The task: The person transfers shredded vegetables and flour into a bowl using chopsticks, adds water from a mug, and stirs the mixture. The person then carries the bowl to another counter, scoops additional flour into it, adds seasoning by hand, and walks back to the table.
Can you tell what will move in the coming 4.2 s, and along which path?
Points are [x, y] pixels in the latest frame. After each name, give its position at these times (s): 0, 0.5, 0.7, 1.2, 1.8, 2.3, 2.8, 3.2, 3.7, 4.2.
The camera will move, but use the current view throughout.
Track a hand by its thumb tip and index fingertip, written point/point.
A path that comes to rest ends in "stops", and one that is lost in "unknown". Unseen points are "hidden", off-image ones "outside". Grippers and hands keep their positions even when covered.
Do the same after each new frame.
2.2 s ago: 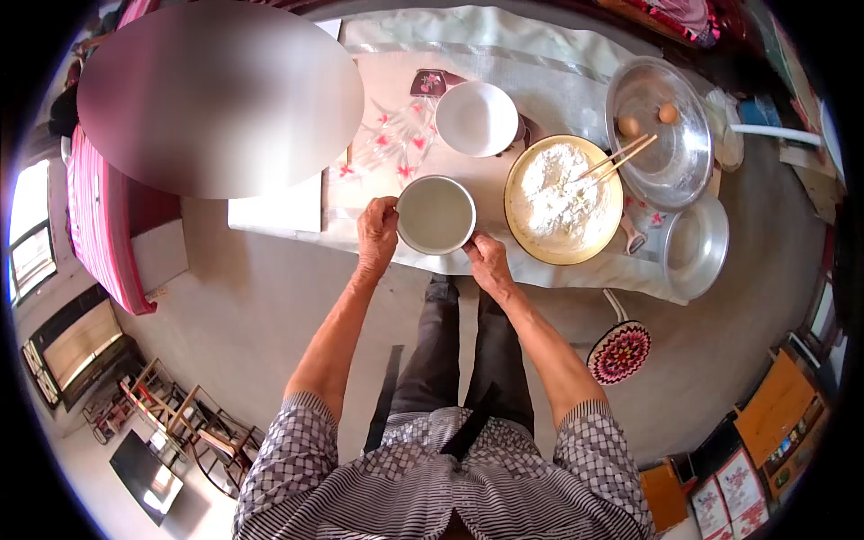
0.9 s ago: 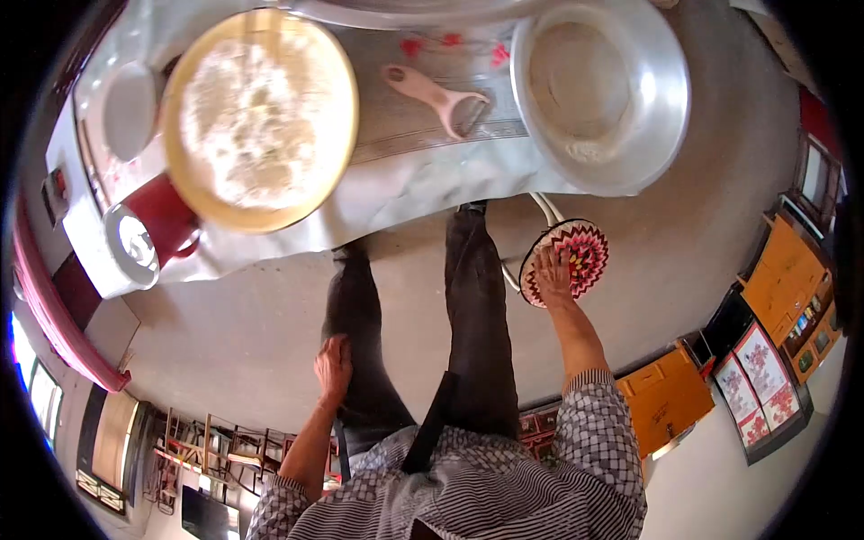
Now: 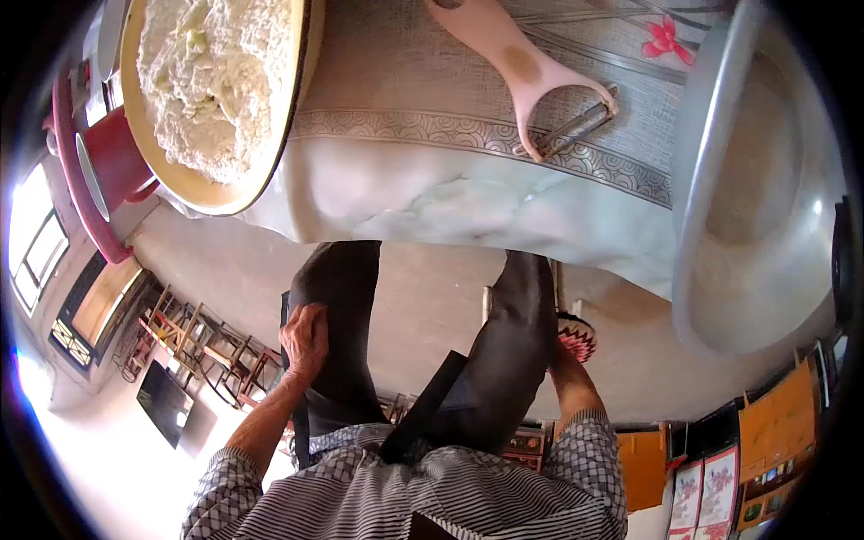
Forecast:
stool with colorful crocheted seat: [572, 337] [436, 306] [437, 296] [428, 315] stops
pink vegetable peeler: [522, 67] [522, 67] [522, 67] [522, 67] [526, 9] [240, 301] [87, 174] stops
matte aluminum basin: [759, 182] [759, 182] [759, 182] [759, 182] [759, 182] [759, 182] [759, 182] [759, 182] [809, 226] [731, 295]
left hand: [319, 314]/[322, 309] [328, 275]/[329, 267] [331, 238]/[327, 228] [303, 252]/[301, 249] [304, 325]/[299, 323] [314, 318]/[305, 315] [312, 315]/[302, 309] [308, 326]/[303, 329] [322, 329]/[317, 330] [207, 330]/[212, 289]
right hand: [539, 321]/[543, 314] [543, 322]/[547, 316] [548, 309]/[552, 304] [594, 265]/[595, 259] [502, 152]/[523, 87] [240, 349]/[216, 341] [132, 245]/[112, 241] [564, 412]/[564, 365] [754, 363]/[762, 339] [659, 451]/[667, 401]

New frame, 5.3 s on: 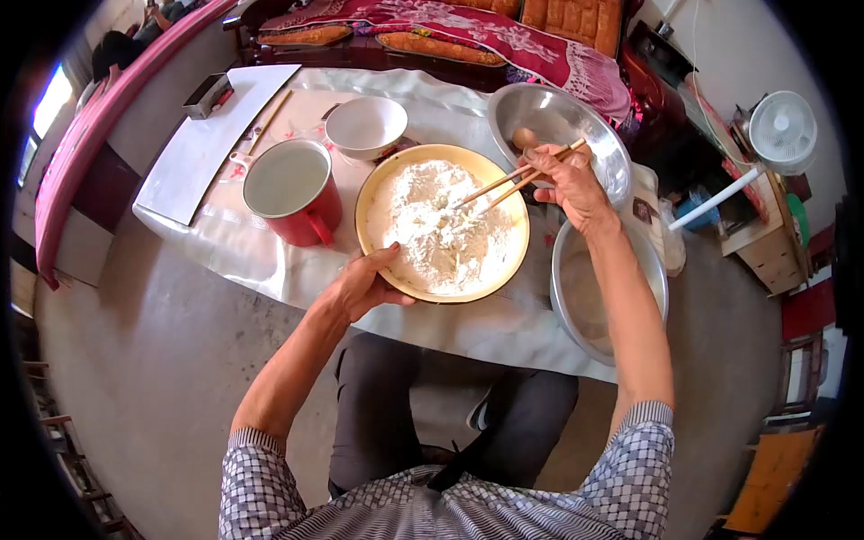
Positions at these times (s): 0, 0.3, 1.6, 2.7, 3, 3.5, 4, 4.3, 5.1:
yellow enamel bowl: [443, 223] [452, 225] [585, 262] [610, 261] [608, 250] [624, 257] [635, 266] [633, 262] [624, 246]
pair of wooden chopsticks: [520, 177] [564, 202] [653, 314] [677, 327] [661, 333] [671, 334] [678, 357] [652, 356] [690, 333]
left hand: [397, 246]/[402, 243] [397, 249]/[400, 243] [569, 271]/[573, 235] [571, 273]/[588, 243] [565, 264]/[581, 234] [578, 274]/[594, 244] [582, 285]/[611, 260] [582, 278]/[609, 250] [576, 266]/[588, 242]
right hand: [531, 147]/[526, 157] [588, 172]/[566, 182] [670, 314]/[661, 303] [698, 329]/[691, 317] [675, 331]/[669, 320] [681, 332]/[677, 319] [687, 353]/[680, 338] [659, 351]/[653, 342] [703, 340]/[697, 322]

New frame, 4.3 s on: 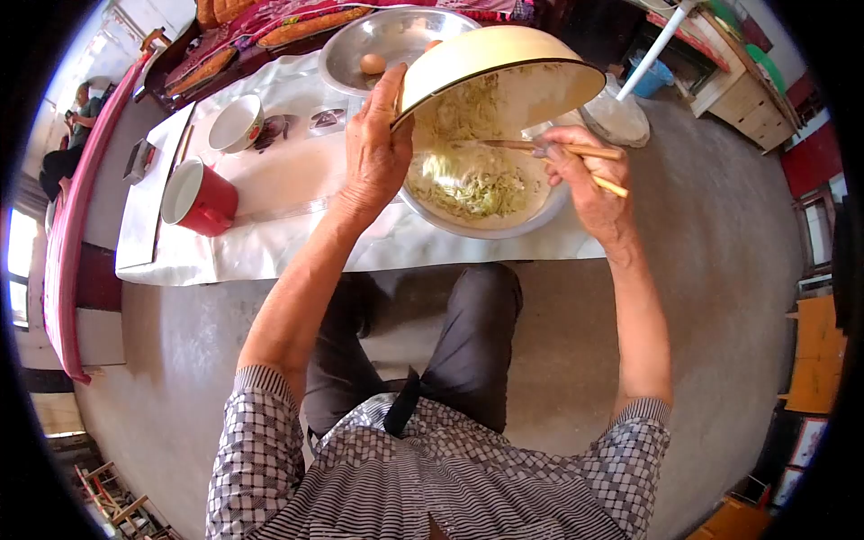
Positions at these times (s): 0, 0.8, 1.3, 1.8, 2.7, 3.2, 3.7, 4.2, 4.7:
matte aluminum basin: [483, 173] [483, 173] [483, 173] [483, 173] [483, 173] [483, 173] [480, 154] [452, 159] [452, 159]
yellow enamel bowl: [497, 84] [472, 72] [470, 46] [368, 62] [296, 199] stops
pair of wooden chopsticks: [556, 158] [624, 131] [565, 146] [568, 163] [537, 140] [579, 150] [570, 155] [550, 167] [553, 171]
left hand: [406, 111]/[403, 65] [379, 100]/[377, 71] [373, 80]/[362, 55] [323, 113]/[318, 104] [263, 242]/[279, 244] [263, 249]/[293, 245] [421, 189]/[426, 188] [378, 241]/[390, 246] [194, 238]/[202, 229]
right hand: [555, 144]/[545, 140] [646, 131]/[631, 118] [601, 142]/[581, 133] [596, 155]/[583, 147] [561, 122]/[548, 119] [599, 135]/[588, 132] [579, 138]/[569, 139] [566, 151]/[559, 151] [477, 272]/[477, 263]

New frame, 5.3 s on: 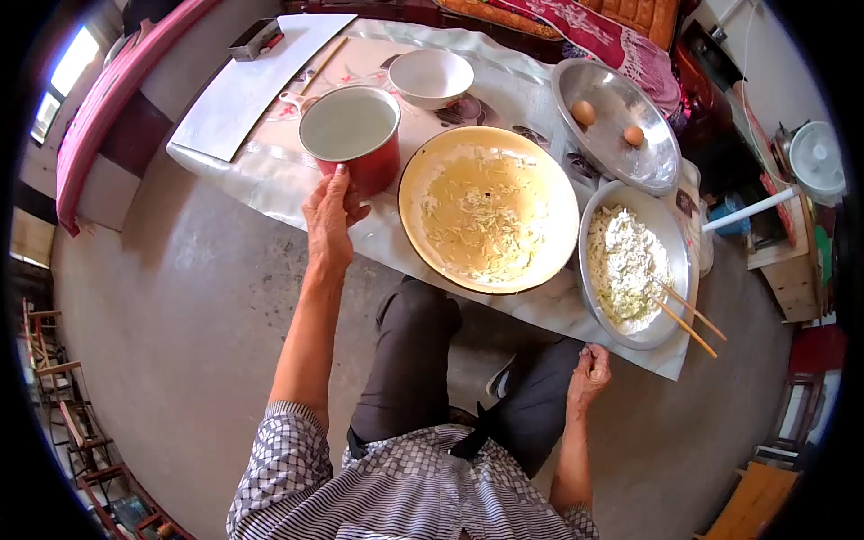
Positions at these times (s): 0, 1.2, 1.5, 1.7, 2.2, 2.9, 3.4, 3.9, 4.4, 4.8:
red enamel mug: [352, 139] [373, 167] [392, 168] [402, 169] [402, 158] [357, 126] [377, 125] stops
yellow enamel bowl: [489, 209] [489, 209] [489, 209] [489, 209] [489, 209] [489, 209] [489, 209] [490, 210] [493, 209] [554, 223]
pair of wooden chopsticks: [689, 317] [689, 317] [689, 317] [689, 317] [689, 317] [689, 317] [689, 317] [710, 311] [719, 305] [689, 280]
left hand: [341, 167]/[350, 189] [310, 175]/[307, 210] [333, 168]/[327, 201] [348, 164]/[338, 198] [347, 158]/[337, 189] [304, 144]/[308, 167] [307, 150]/[321, 152] [447, 251]/[451, 256] [453, 262]/[454, 244] [506, 278]/[507, 250]
right hand: [587, 350]/[589, 346] [591, 353]/[594, 347] [590, 354]/[595, 349] [590, 355]/[594, 349] [590, 355]/[593, 349] [586, 352]/[591, 346] [689, 341]/[702, 325] [728, 300]/[713, 295] [754, 312]/[738, 299] [722, 262]/[699, 261]

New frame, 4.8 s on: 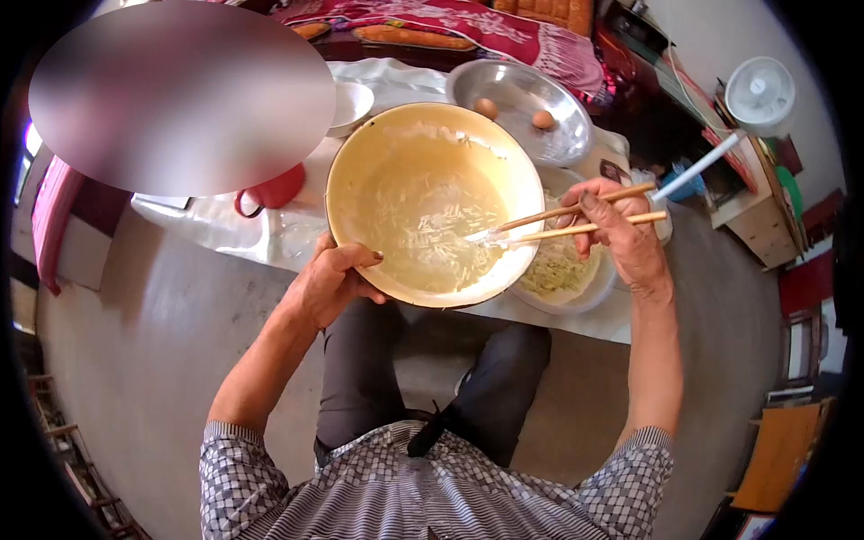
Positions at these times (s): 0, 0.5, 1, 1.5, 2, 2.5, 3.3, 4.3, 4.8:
yellow enamel bowl: [435, 205] [531, 219] [535, 204] [524, 178] [528, 183] [545, 206] [551, 217] [538, 181] [548, 181]
pair of wooden chopsticks: [574, 220] [667, 177] [668, 213] [665, 229] [644, 229] [646, 186] [645, 194] [619, 237] [606, 223]
left hand: [375, 253]/[384, 234] [483, 246]/[484, 227] [493, 235]/[492, 214] [492, 216]/[490, 205] [496, 220]/[495, 203] [503, 230]/[503, 224] [508, 238]/[507, 230] [511, 222]/[510, 206] [531, 216]/[522, 198]
right hand: [595, 187]/[575, 197] [692, 155]/[676, 161] [693, 194]/[678, 199] [687, 212]/[672, 212] [661, 208]/[646, 211] [673, 174]/[662, 170] [666, 172]/[654, 180] [643, 222]/[632, 219] [631, 212]/[617, 208]

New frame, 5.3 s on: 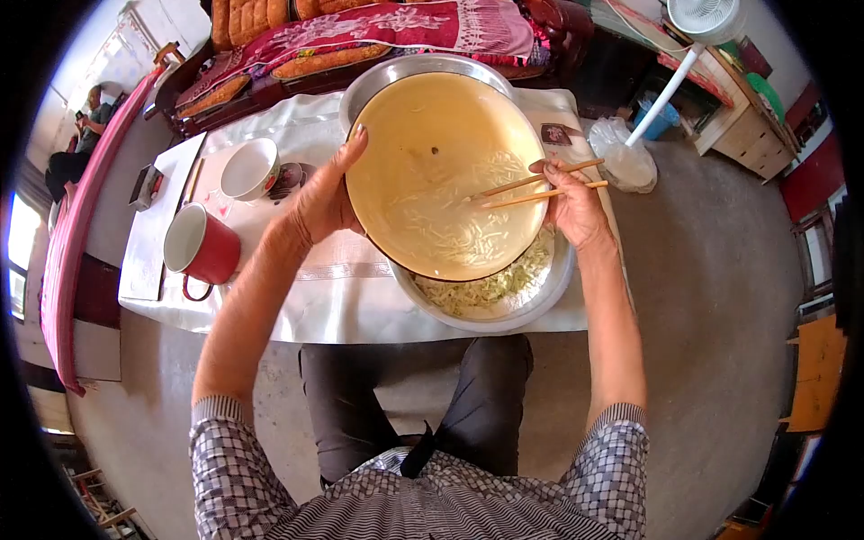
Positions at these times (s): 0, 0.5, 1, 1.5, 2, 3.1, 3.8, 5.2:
yellow enamel bowl: [447, 177] [438, 170] [429, 156] [447, 169] [432, 167] [427, 160] [457, 167] [438, 176]
pair of wooden chopsticks: [540, 185] [553, 167] [551, 189] [558, 185] [597, 169] [551, 244] [551, 193] [487, 221]
left hand: [358, 127]/[393, 143] [380, 183]/[393, 171] [377, 197]/[389, 177] [388, 206]/[398, 184] [380, 210]/[391, 188] [379, 208]/[392, 188] [375, 165]/[407, 174] [358, 161]/[397, 171]
right hand: [551, 165]/[535, 167] [570, 142]/[554, 143] [571, 167]/[548, 168] [575, 164]/[560, 173] [616, 152]/[603, 148] [567, 222]/[548, 215] [579, 170]/[559, 173] [498, 201]/[485, 199]

